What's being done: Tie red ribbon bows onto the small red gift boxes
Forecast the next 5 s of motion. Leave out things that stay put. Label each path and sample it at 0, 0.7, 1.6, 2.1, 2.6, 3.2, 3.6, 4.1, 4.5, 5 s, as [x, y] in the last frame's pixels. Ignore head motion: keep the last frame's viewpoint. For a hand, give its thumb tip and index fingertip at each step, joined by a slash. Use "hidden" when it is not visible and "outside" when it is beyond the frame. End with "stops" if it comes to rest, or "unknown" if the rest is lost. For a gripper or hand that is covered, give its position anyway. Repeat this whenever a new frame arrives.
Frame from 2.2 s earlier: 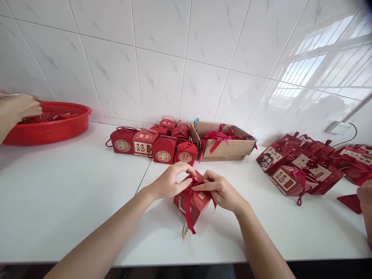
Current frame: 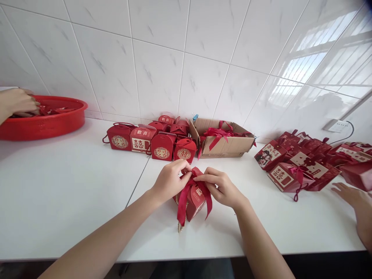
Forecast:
left hand: [187, 171]/[189, 174] [183, 169]/[184, 171] [197, 181]/[197, 182] [198, 180]/[197, 183] [187, 170]/[187, 171] [186, 172]/[189, 171] [188, 174]/[189, 175] [193, 176]/[197, 174] [197, 177]/[198, 184] [198, 178]/[194, 183]
right hand: [208, 181]/[194, 181] [207, 184]/[189, 183] [207, 175]/[206, 169] [212, 174]/[216, 170] [210, 173]/[208, 172] [206, 171]/[206, 165] [207, 179]/[205, 168] [205, 171]/[208, 172] [200, 175]/[209, 177] [197, 180]/[209, 184]

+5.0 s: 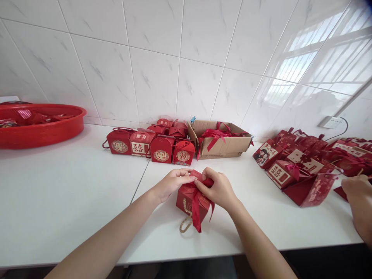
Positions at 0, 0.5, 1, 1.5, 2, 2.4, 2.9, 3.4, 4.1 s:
red gift box with gold rope handle: [194, 198] [194, 199] [197, 199] [198, 197] [198, 194] [197, 192] [200, 184] [248, 166] [243, 169]
red ribbon bow: [197, 188] [199, 185] [201, 184] [202, 183] [201, 180] [200, 180] [202, 177] [246, 162] [243, 167]
left hand: [197, 178]/[194, 183] [196, 178]/[193, 184] [194, 174]/[191, 182] [192, 169]/[195, 179] [191, 168]/[193, 177] [182, 163]/[186, 168] [185, 167]/[186, 167] [183, 166]/[182, 164] [191, 177]/[188, 167]
right hand: [196, 180]/[208, 184] [196, 180]/[209, 180] [202, 174]/[210, 175] [215, 162]/[211, 171] [213, 163]/[209, 170] [222, 165]/[214, 160] [202, 205]/[217, 169] [245, 175]/[263, 161] [238, 181]/[258, 164]

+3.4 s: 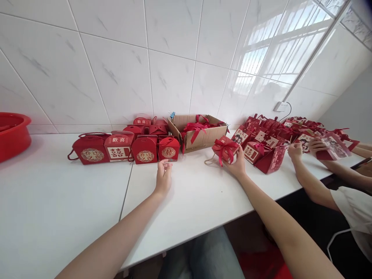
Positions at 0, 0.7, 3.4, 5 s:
left hand: [169, 163]/[168, 161] [179, 172]/[174, 163] [184, 173]/[176, 163] unknown
right hand: [225, 159]/[237, 145] [220, 166]/[233, 148] [191, 133]/[196, 138] unknown

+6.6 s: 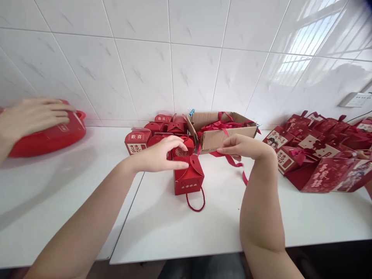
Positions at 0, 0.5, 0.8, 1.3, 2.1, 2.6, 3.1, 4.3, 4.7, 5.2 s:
red satin ribbon: [231, 160] [220, 167] [218, 168] [218, 168] [216, 170] [203, 175] [207, 174] [208, 176] [206, 175] [160, 117]
left hand: [184, 168]/[187, 154] [182, 171]/[185, 166] [186, 169]/[186, 167] [192, 160]/[194, 162] [195, 147]/[194, 151] [189, 141]/[181, 148] [176, 167]/[169, 169] [175, 158]/[172, 162] [171, 134]/[170, 141] [135, 103]/[135, 104]
right hand: [217, 152]/[232, 156] [199, 159]/[208, 164] [198, 160]/[205, 164] [199, 157]/[209, 162] [198, 163]/[190, 139] [203, 132]/[205, 139] [187, 150]/[192, 155] [180, 155]/[186, 161] [181, 153]/[190, 157] [185, 173]/[180, 140]

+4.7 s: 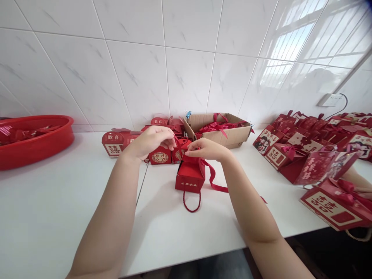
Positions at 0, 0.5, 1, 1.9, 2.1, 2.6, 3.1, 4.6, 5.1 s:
red satin ribbon: [212, 175] [167, 120] [154, 110] [150, 137] [154, 136] [152, 134] [158, 144] [175, 118] [171, 123]
left hand: [175, 137]/[174, 143] [143, 107]/[144, 107] [129, 101]/[130, 100] [113, 105]/[112, 109] [116, 98]/[125, 114] [136, 108]/[138, 105] [132, 104]/[129, 108] [168, 91]/[165, 89] [164, 91]/[161, 89]
right hand: [185, 155]/[193, 159] [191, 174]/[182, 142] [205, 173]/[198, 140] [210, 148]/[206, 147] [214, 148]/[207, 144] [212, 130]/[211, 132] [225, 118]/[222, 120] [243, 104]/[238, 107] [241, 104]/[237, 113]

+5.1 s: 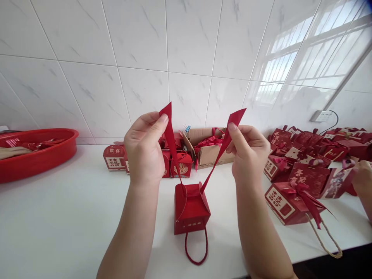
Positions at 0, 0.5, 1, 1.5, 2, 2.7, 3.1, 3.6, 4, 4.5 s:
red satin ribbon: [171, 142] [177, 142] [180, 144] [191, 151] [209, 147] [212, 146] [204, 152] [203, 156] [196, 151] [200, 146]
left hand: [166, 116]/[164, 115] [172, 117]/[167, 118] [176, 119]/[169, 118] [196, 127]/[189, 127] [212, 140]/[201, 127] [201, 144]/[202, 147] [196, 149]/[193, 145] [198, 156]/[203, 153] [195, 154]/[195, 146] [195, 150]/[200, 142]
right hand: [233, 125]/[230, 133] [230, 126]/[228, 134] [231, 126]/[231, 132] [216, 133]/[216, 135] [213, 136]/[205, 146] [213, 133]/[204, 140] [213, 148]/[208, 156] [206, 152]/[201, 161] [205, 149]/[201, 155] [205, 139]/[197, 142]

